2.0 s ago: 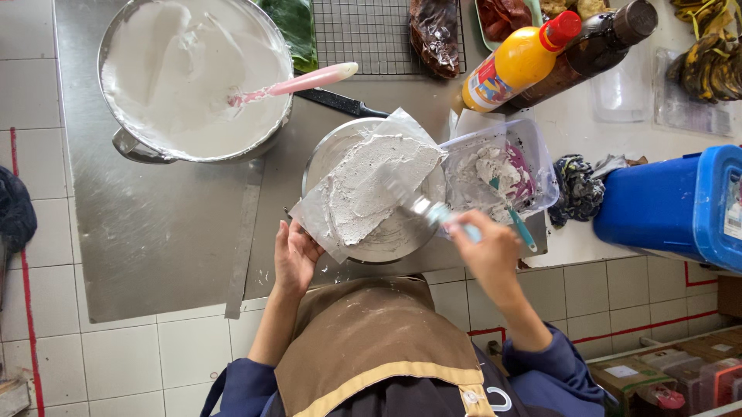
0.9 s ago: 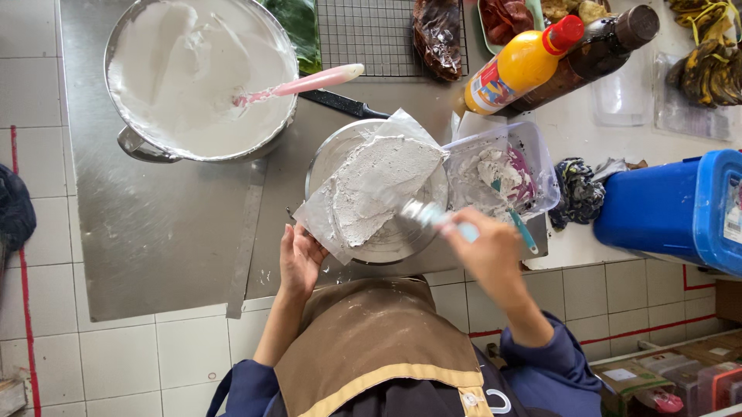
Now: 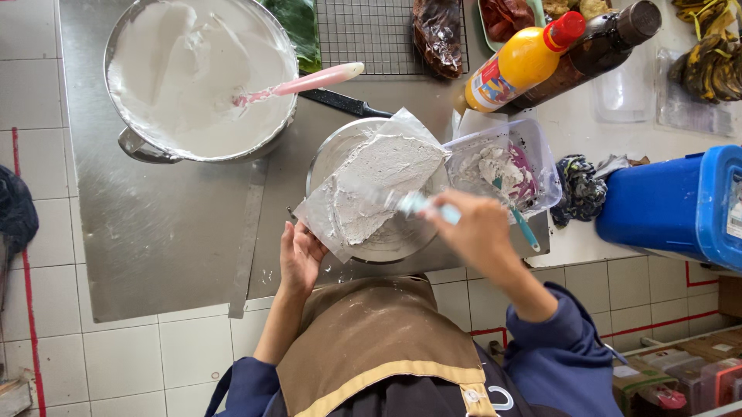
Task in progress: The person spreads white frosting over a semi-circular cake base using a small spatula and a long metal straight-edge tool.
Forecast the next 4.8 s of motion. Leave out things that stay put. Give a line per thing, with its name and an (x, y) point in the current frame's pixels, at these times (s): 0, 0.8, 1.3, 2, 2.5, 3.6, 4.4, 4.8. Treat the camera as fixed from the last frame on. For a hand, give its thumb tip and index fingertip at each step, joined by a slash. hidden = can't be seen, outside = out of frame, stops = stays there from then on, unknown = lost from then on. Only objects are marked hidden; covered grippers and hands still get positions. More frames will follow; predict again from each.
small offset spatula with light blue handle: (403, 202) (420, 216) (454, 199) (406, 221) (450, 187) (414, 216) (424, 216) (398, 240)
right hand: (421, 218)/(432, 214) (445, 227)/(454, 223) (471, 214)/(483, 214) (437, 229)/(445, 226) (468, 201)/(482, 201) (439, 228)/(448, 226) (445, 232)/(455, 228) (421, 256)/(429, 247)

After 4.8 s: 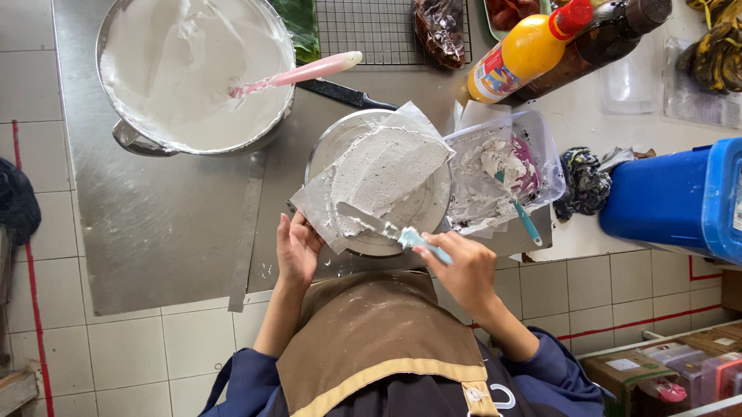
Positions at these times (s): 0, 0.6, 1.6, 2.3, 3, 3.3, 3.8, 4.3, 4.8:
small offset spatula with light blue handle: (397, 233) (428, 206) (438, 196) (375, 240) (427, 159) (391, 211) (417, 219) (388, 253) (388, 246)
right hand: (419, 249)/(427, 240) (438, 232)/(448, 226) (450, 216)/(463, 214) (408, 239)/(421, 229) (439, 178)/(455, 179) (419, 217)/(432, 209) (441, 230)/(451, 226) (418, 263)/(419, 255) (425, 244)/(412, 228)

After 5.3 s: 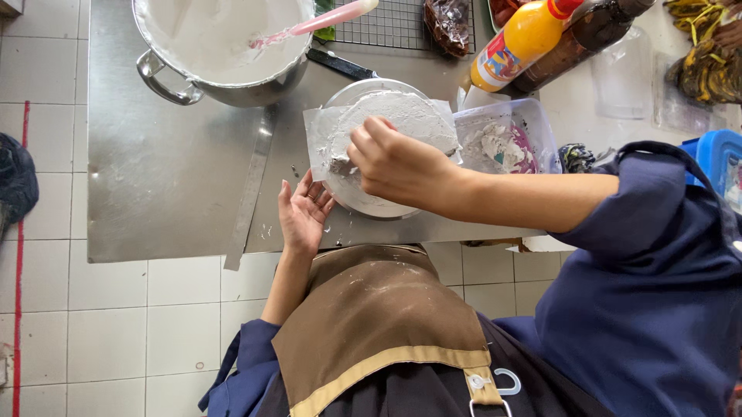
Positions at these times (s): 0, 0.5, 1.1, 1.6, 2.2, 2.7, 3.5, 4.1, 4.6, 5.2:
small offset spatula with light blue handle: (344, 166) (410, 165) (531, 175) (494, 222) (492, 224) (423, 156) (401, 159) (421, 147) (486, 98) (451, 84)
semi-circular frosted cake on parchment: (392, 124) (381, 133) (393, 132) (392, 131) (394, 133) (393, 128) (385, 131) stops
left hand: (284, 182)/(316, 169) (281, 180)/(315, 167) (280, 171)/(313, 162) (281, 167)/(312, 159) (292, 179)/(315, 172) (301, 184)/(324, 176) (317, 193)/(339, 187) stops
right hand: (385, 163)/(395, 155) (450, 164)/(457, 159) (561, 193)/(560, 177) (498, 249)/(509, 234) (503, 248)/(512, 229) (449, 176)/(445, 154) (432, 181)/(435, 163) (452, 163)/(450, 149) (514, 84)/(524, 91) (478, 64)/(497, 71)

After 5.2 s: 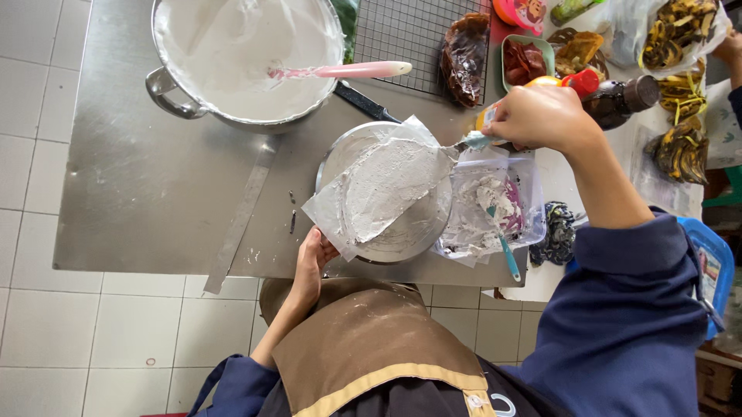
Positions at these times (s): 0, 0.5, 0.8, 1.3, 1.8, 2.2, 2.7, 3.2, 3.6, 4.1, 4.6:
small offset spatula with light blue handle: (464, 144) (427, 133) (402, 133) (370, 151) (342, 192) (393, 216) (462, 249) (491, 258) (493, 289) (498, 276) (408, 232)
left hand: (314, 230)/(335, 220) (315, 228)/(336, 219) (315, 228)/(336, 219) (313, 225)/(334, 216) (309, 223)/(333, 211) (305, 222)/(334, 210) (303, 218)/(329, 205) (296, 209)/(322, 200) (299, 207)/(321, 198) (303, 212)/(323, 201) (304, 222)/(327, 213)
right hand: (493, 131)/(509, 141) (443, 123)/(457, 115) (420, 121)/(435, 113) (386, 130)/(396, 120) (368, 172)/(369, 171) (371, 226)/(372, 224) (497, 264)/(497, 241) (498, 281)/(506, 272) (501, 317)/(511, 308) (507, 301)/(518, 289) (428, 260)/(435, 243)

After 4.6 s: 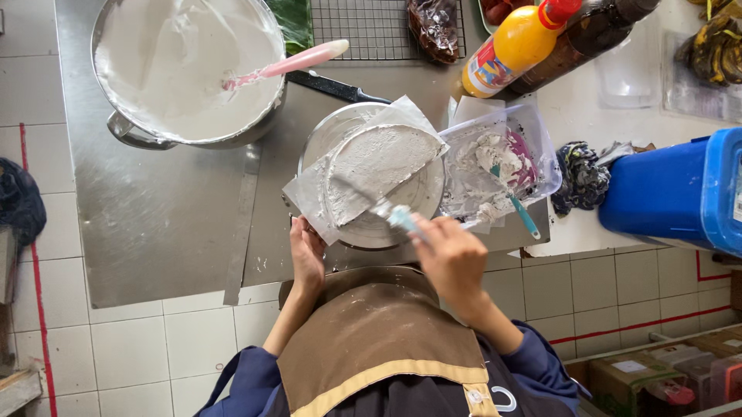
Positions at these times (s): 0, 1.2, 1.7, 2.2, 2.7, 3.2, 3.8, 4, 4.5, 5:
small offset spatula with light blue handle: (387, 211) (382, 199) (416, 176) (398, 199) (412, 196) (418, 196) (426, 193) (401, 218) (439, 183) (429, 173)
left hand: (290, 220)/(315, 206) (303, 221)/(325, 209) (310, 222)/(330, 210) (306, 218)/(327, 207) (299, 216)/(320, 203) (296, 216)/(316, 201) (295, 216)/(320, 203) (297, 217)/(323, 206) (304, 222)/(330, 213) (286, 226)/(315, 212)
right hand: (414, 235)/(416, 217) (413, 220)/(417, 204) (437, 205)/(443, 190) (434, 202)/(436, 191) (449, 202)/(451, 189) (453, 206)/(456, 194) (449, 218)/(451, 204) (426, 238)/(429, 224) (458, 206)/(463, 194) (449, 194)/(454, 183)

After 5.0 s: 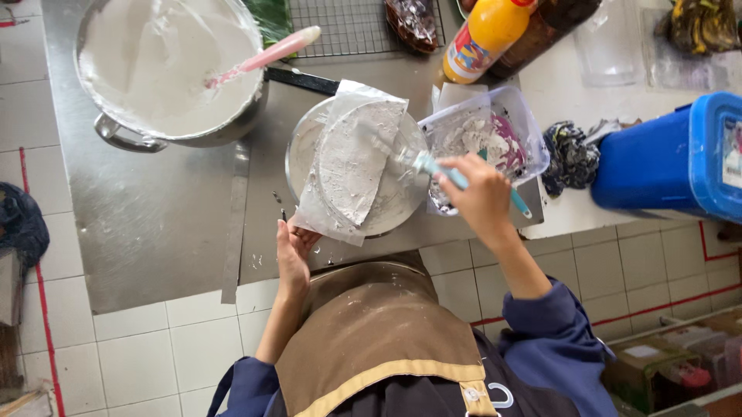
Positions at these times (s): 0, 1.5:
small offset spatula with light blue handle: (415, 159) (454, 200)
semi-circular frosted cake on parchment: (355, 159) (372, 168)
left hand: (279, 222)/(308, 208) (254, 267)/(235, 270)
right hand: (437, 178)/(441, 167) (407, 224)/(405, 227)

